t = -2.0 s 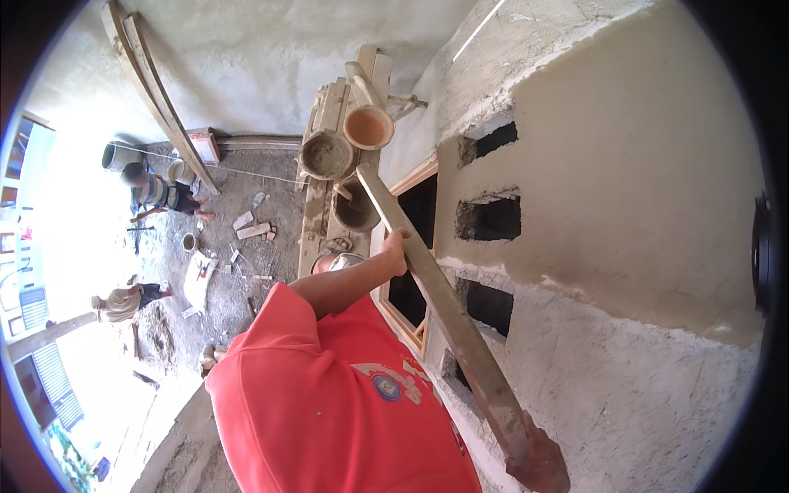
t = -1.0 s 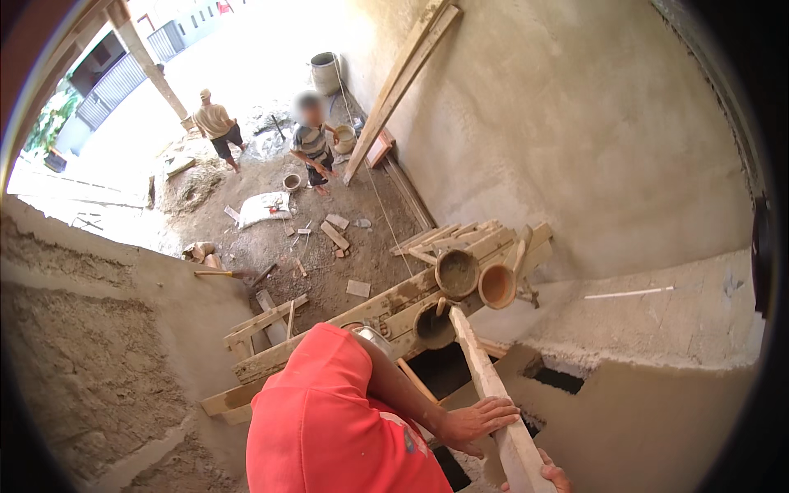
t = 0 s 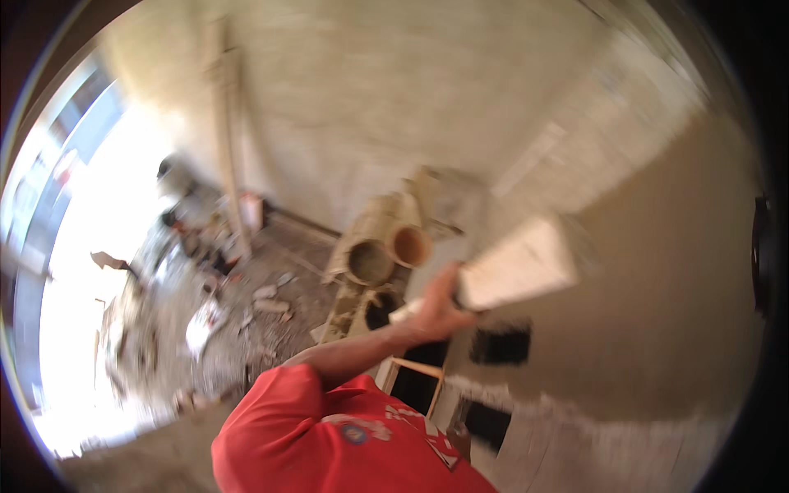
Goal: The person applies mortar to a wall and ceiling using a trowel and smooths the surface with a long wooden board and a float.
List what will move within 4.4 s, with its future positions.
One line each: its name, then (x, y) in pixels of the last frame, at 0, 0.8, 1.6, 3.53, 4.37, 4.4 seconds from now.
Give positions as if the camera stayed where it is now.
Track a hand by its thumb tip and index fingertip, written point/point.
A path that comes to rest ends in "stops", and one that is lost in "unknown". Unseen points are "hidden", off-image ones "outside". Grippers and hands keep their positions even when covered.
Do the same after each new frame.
long wooden board: (475, 286) (468, 223) (425, 219) (357, 295) (399, 224) (400, 223)
trowel with wooden handle: (376, 302) (376, 302) hidden (384, 291) (440, 316) (441, 317)
left hand: (484, 309)/(472, 265) (477, 255)/(471, 222) (432, 238)/(436, 201) (314, 240)/(319, 193) (413, 246)/(402, 217) (418, 248)/(408, 218)
right hand: (449, 428)/(462, 421) (414, 472)/(421, 474) (401, 468)/(407, 468) (372, 302)/(371, 299) (449, 344)/(437, 343) (449, 345)/(437, 344)

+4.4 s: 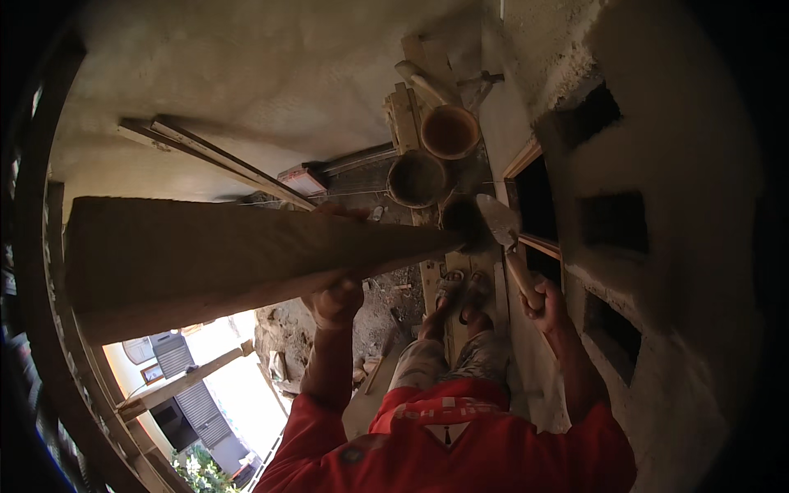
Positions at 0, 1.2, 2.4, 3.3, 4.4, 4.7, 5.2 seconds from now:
long wooden board: (302, 254) (285, 300) (455, 70) (63, 423) (300, 185) (157, 218) (152, 319)
trowel with wooden handle: (510, 246) (501, 297) (542, 387) (459, 330) (408, 334) (461, 293) (490, 298)
left hand: (346, 286)/(331, 206) (226, 362)/(222, 224) (518, 122)/(422, 59) unknown
right hand: (536, 281)/(523, 277) (479, 299)/(483, 274) (578, 338)/(585, 289) (522, 259)/(523, 239) (425, 319)/(444, 280) (451, 269)/(468, 245) (491, 256)/(492, 254)

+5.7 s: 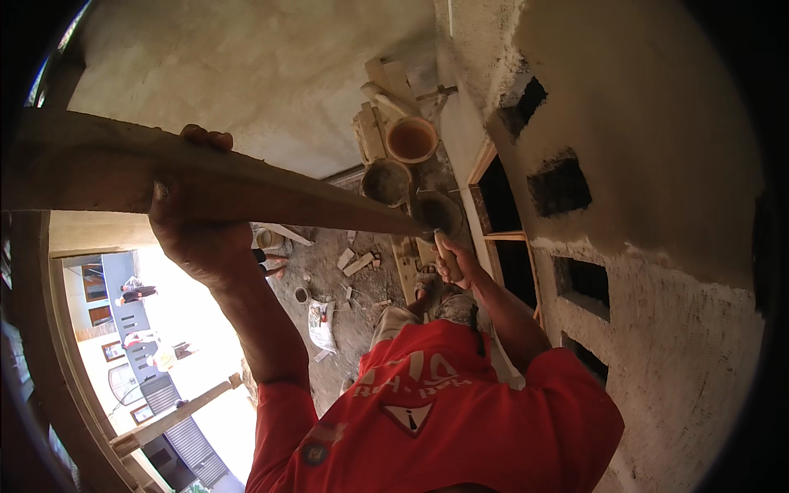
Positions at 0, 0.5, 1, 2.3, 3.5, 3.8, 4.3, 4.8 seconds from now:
long wooden board: (234, 185) (261, 158) (292, 151) (290, 213) (351, 224) (549, 271) (631, 430) (567, 485)
trowel with wooden handle: (441, 244) (453, 275) (437, 231) (447, 221) (507, 289) (521, 350) (479, 422) (403, 416)
left hand: (153, 194)/(173, 129) (174, 147)/(198, 97) (212, 130)/(226, 90) (82, 325)/(77, 195) (305, 266)/(298, 129) (568, 359)/(571, 241) (604, 457)/(635, 427) outside/(574, 485)
right hand: (446, 240)/(433, 250) (475, 290)/(462, 300) (431, 250)/(445, 225) (446, 237)/(451, 223) (489, 314)/(494, 311) (503, 358)/(502, 361) (467, 414)/(463, 417) (400, 406)/(393, 404)

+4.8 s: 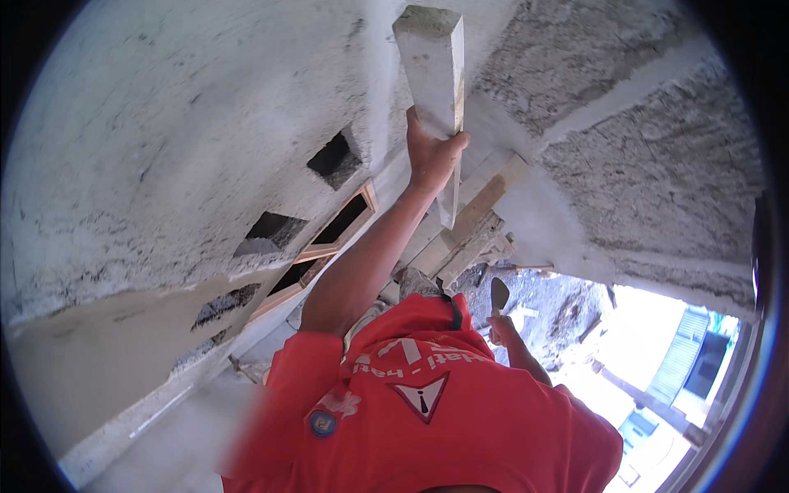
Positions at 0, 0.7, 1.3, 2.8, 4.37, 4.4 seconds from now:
long wooden board: (440, 123) (440, 94) (390, 109) hidden (400, 215) (400, 215)
trowel with wooden handle: (498, 306) (513, 331) hidden (425, 211) (266, 319) (263, 318)
dark mortar bucket: (322, 347) (322, 347) (322, 347) (330, 351) (276, 341) (273, 340)
left hand: (467, 134)/(436, 105) (465, 119)/(445, 105) (454, 105)/(422, 92) (356, 353)/(364, 358) (286, 373)/(278, 371) (284, 374)/(276, 371)
right hand: (487, 318)/(489, 324) (491, 293)/(491, 300) (490, 239)/(494, 243) (432, 216)/(437, 206) (278, 311)/(276, 306) (273, 311)/(270, 306)

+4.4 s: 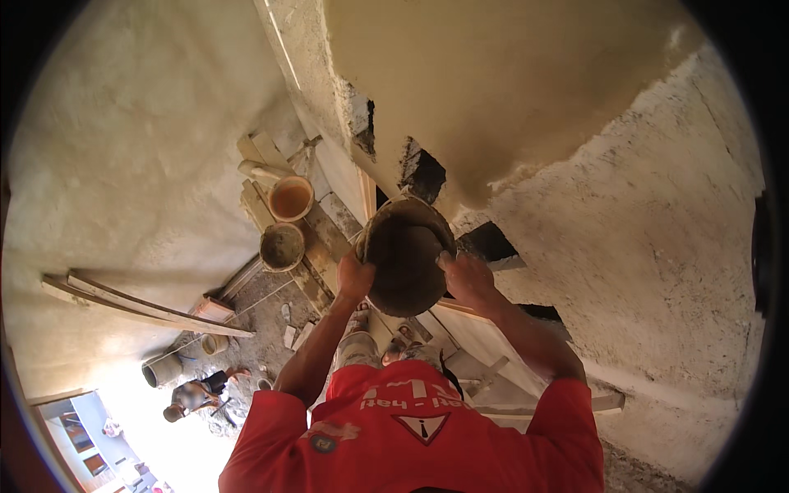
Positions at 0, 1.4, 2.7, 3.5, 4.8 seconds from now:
trowel with wooden handle: (439, 254) (452, 280) (684, 122) (415, 277) (352, 275)
dark mortar bucket: (407, 255) (432, 279) (373, 287) (387, 269) (348, 277)
left hand: (371, 263)/(368, 248) (387, 271)/(389, 234) (337, 301)/(328, 277) (365, 296)/(358, 282) (339, 298)/(339, 298)
right hand: (448, 271)/(451, 266) (475, 315)/(482, 297) (707, 191)/(715, 174) (446, 303)/(442, 277) (483, 392)/(482, 395)

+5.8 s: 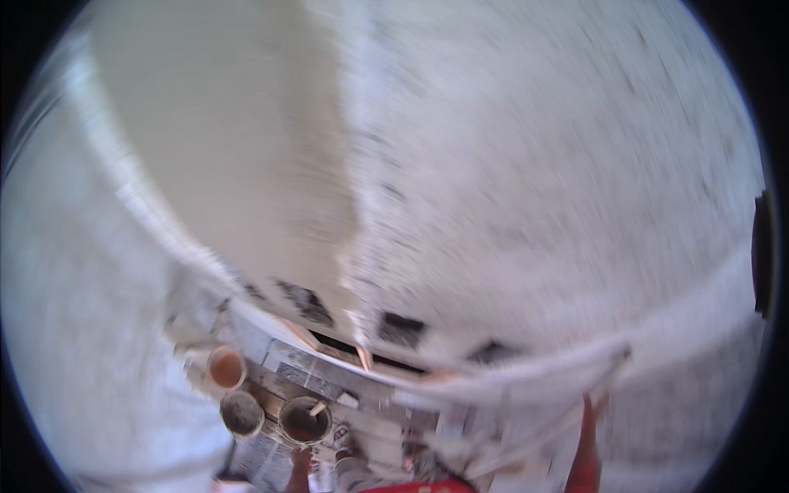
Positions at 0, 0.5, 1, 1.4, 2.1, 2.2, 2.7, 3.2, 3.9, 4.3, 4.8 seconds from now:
long wooden board: (567, 417) (543, 395) (507, 362) (468, 391) (319, 316) (323, 306) (298, 268) (264, 233) (262, 203) (278, 231) (236, 127)
left hand: (307, 446)/(304, 445) (364, 427)/(365, 419) (412, 411)/(405, 402) (346, 385)/(358, 377) (259, 311)/(259, 298) (262, 300)/(255, 288) (225, 245)/(231, 245) (166, 207)/(176, 201) (146, 176)/(157, 170) (175, 190)/(188, 193) (123, 125)/(130, 124)
right hand: (583, 393)/(602, 392) (553, 393)/(563, 380) (548, 423)/(552, 370) (608, 452)/(596, 414) (532, 363)/(518, 345) (516, 356)/(504, 343) (469, 319)/(461, 309) (405, 271)/(405, 258) (406, 228)/(408, 215) (447, 277)/(442, 265) (357, 110)/(368, 121)

